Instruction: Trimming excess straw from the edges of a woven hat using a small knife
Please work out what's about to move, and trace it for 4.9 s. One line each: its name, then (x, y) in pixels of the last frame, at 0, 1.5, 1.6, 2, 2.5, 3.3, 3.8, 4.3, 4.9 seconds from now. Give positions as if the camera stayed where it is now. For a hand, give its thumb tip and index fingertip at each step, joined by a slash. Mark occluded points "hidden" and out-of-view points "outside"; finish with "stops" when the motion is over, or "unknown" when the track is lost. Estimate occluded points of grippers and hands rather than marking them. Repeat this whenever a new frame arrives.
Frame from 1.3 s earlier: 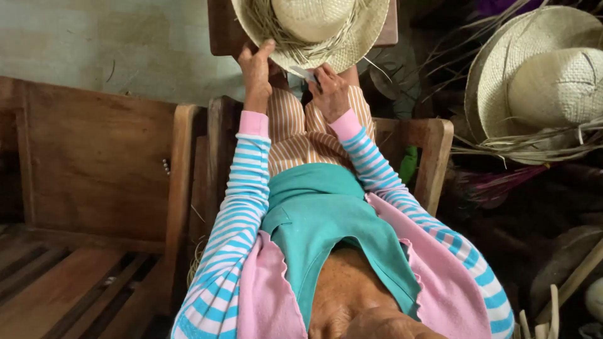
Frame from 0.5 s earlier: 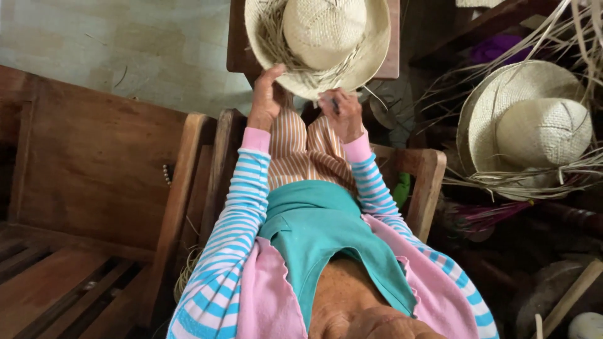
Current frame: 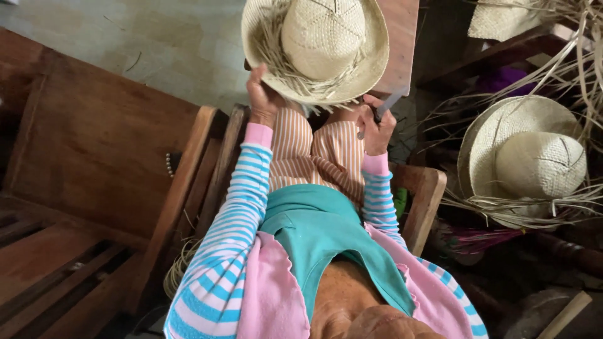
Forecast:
woven straw hat: (317, 42) (351, 4) (358, 5) outside outside outside (225, 5) outside outside
small knife: (384, 107) (351, 127) (351, 126) (354, 125) (439, 40) hidden hidden hidden hidden
pile of straw trimmings: (297, 77) hidden (319, 67) (359, 43) (359, 43) (359, 43) (353, 35) (346, 2) (337, 28)
left hand: (265, 63)/(271, 51) (339, 38)/(332, 28) (350, 53)/(335, 35) (369, 37)/outside outside (183, 55)/(183, 32) (180, 58)/(182, 39) (172, 47)/(178, 29) (170, 60)/(178, 38)
right hand: (364, 106)/(365, 98) (341, 126)/(336, 121) (341, 125)/(336, 121) (345, 124)/(341, 123) (423, 54)/(426, 39) (421, 24)/outside (390, 65)/(406, 43) outside outside

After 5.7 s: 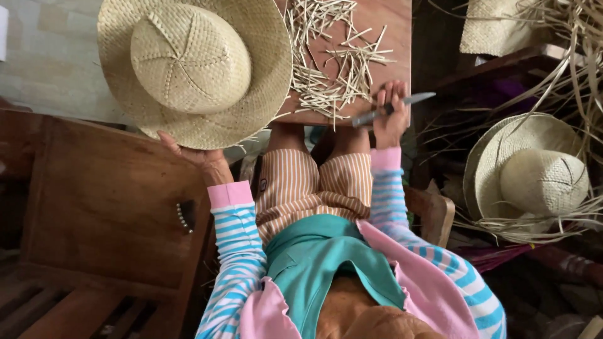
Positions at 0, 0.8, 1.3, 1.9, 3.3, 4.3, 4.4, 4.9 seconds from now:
woven straw hat: (194, 60) (178, 68) (174, 66) (158, 65) (210, 61) (475, 95) (486, 96) (422, 101)
small knife: (392, 107) (346, 103) (327, 61) (298, 60) (393, 45) (486, 171) (493, 166) (456, 156)
pile of straw trimmings: (330, 58) (316, 57) (315, 24) (316, 25) (323, 57) stops
left hand: (160, 137)/(162, 115) (151, 142)/(156, 114) (149, 143)/(154, 116) (142, 148)/(140, 124) (180, 139)/(171, 112) (447, 157)/(440, 116) (443, 174)/(436, 115) (387, 131)/(393, 112)
right hand: (394, 94)/(403, 82) (352, 100)/(345, 83) (316, 61)/(306, 48) (272, 70)/(262, 61) (381, 38)/(379, 39) (459, 154)/(463, 148) (462, 151)/(466, 147) (434, 147)/(432, 139)

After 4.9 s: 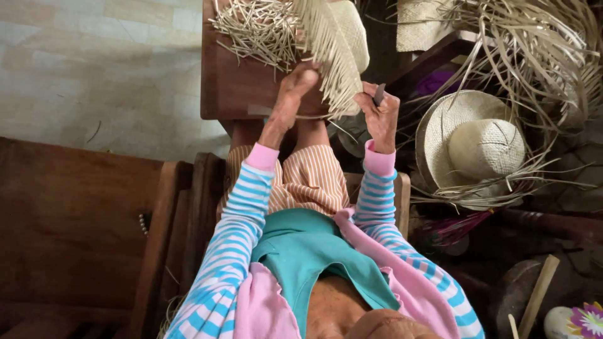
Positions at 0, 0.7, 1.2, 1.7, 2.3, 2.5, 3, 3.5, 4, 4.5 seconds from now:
woven straw hat: (337, 47) (337, 51) (343, 54) (346, 55) (349, 56) (352, 58) (350, 59) (353, 62) (359, 63) (365, 61)
small knife: (379, 96) (375, 100) (386, 127) (368, 134) (369, 125) (371, 121) (370, 121) (373, 121) (371, 119) (377, 112)
left hand: (311, 74)/(319, 64) (355, 92)/(343, 87) (355, 89)/(349, 104) (356, 94)/(346, 105) (360, 101)/(346, 107) (358, 102)/(353, 109) (358, 103)/(345, 104) (362, 106)/(348, 111) (371, 108)/(355, 102) (286, 64)/(284, 60)
right hand: (358, 90)/(357, 85) (355, 100)/(352, 97) (404, 114)/(383, 115) (365, 118)/(378, 83) (372, 113)/(369, 101) (371, 111)/(368, 103) (371, 110)/(370, 104) (376, 111)/(375, 101) (372, 113)/(371, 98) (380, 105)/(389, 96)

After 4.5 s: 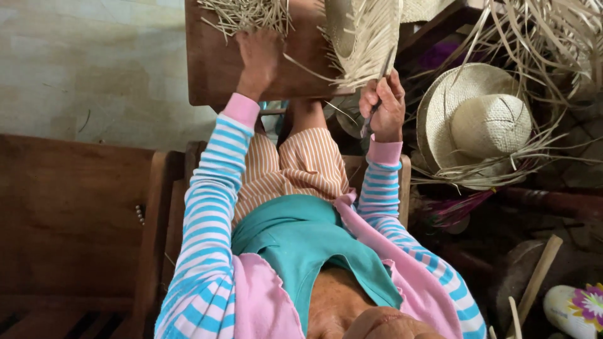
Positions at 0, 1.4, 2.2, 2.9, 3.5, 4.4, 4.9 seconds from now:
woven straw hat: (364, 36) (366, 37) (364, 44) (368, 39) (375, 43) stops
small knife: (378, 92) (383, 100) (373, 115) (374, 103) (386, 101) (379, 115) (383, 97)
left hand: (279, 42)/(277, 38) (374, 78)/(369, 90) (370, 92)/(352, 86) (377, 61)/(376, 68) (375, 73)/(371, 85) (383, 82)/(379, 85) (321, 33)/(310, 31)
right hand: (381, 85)/(390, 74) (385, 89)/(382, 80) (373, 90)/(374, 79) (376, 95)/(376, 81) (386, 90)/(384, 75) (383, 88)/(385, 71) (387, 85)/(391, 70)

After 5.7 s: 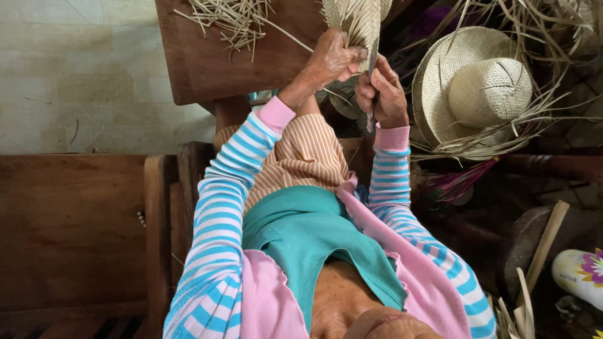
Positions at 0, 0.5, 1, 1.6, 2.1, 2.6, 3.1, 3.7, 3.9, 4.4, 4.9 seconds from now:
woven straw hat: (358, 19) (357, 20) (357, 22) (352, 22) (346, 20) (348, 19) (352, 19) (360, 25) (359, 23) (341, 12) (348, 15)
small knife: (372, 85) (374, 77) (376, 79) (369, 77) (372, 78) (373, 75) (374, 73) (375, 69) (378, 69) (364, 70) (374, 69)
left hand: (370, 51)/(360, 64) (363, 58)/(347, 55) (362, 60)/(362, 66) (358, 65)/(362, 64) (364, 50)/(349, 67) (363, 50)/(361, 60) (363, 54)/(362, 59) (345, 58)/(343, 62) (299, 23)/(287, 11) (358, 54)/(360, 37) (365, 49)/(357, 56)
right hand: (374, 74)/(370, 55) (376, 63)/(369, 52) (377, 64)/(372, 46) (370, 65)/(365, 48) (377, 67)/(370, 40) (374, 61)/(368, 46) (374, 61)/(375, 42) (377, 56)/(378, 44) (381, 56)/(386, 40) (365, 62)/(360, 52) (373, 56)/(369, 44)

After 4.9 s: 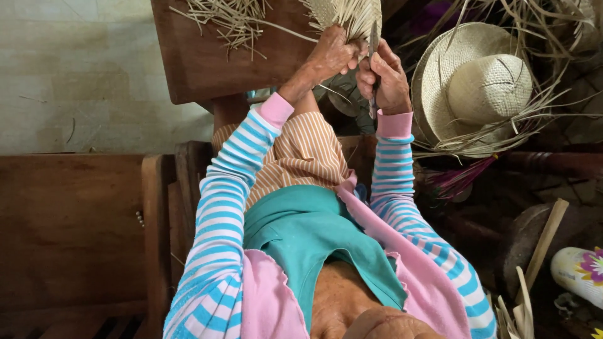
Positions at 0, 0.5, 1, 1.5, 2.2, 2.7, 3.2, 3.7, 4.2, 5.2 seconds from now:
woven straw hat: (347, 15) (347, 16) (345, 17) (339, 14) (351, 12) (356, 15) (382, 4) (326, 7) (332, 12) (331, 14)
small knife: (373, 70) (373, 69) (371, 69) (365, 86) (366, 70) (368, 76) (385, 54) (361, 67) stops
left hand: (363, 49)/(356, 57) (358, 56)/(353, 61) (357, 54)/(362, 61) (373, 65)/(366, 66) (355, 33)/(342, 54) (366, 22)/(360, 48) (381, 15)/(368, 31) (342, 36)/(335, 44) (348, 46)/(343, 50) (354, 59)/(349, 61)
right hand: (372, 57)/(368, 45) (373, 54)/(366, 55) (371, 55)/(364, 53) (362, 58)/(359, 52) (367, 57)/(360, 54) (366, 65)/(360, 55) (389, 47)/(391, 31) (363, 55)/(357, 38) (366, 50)/(364, 44) (364, 54)/(360, 49)

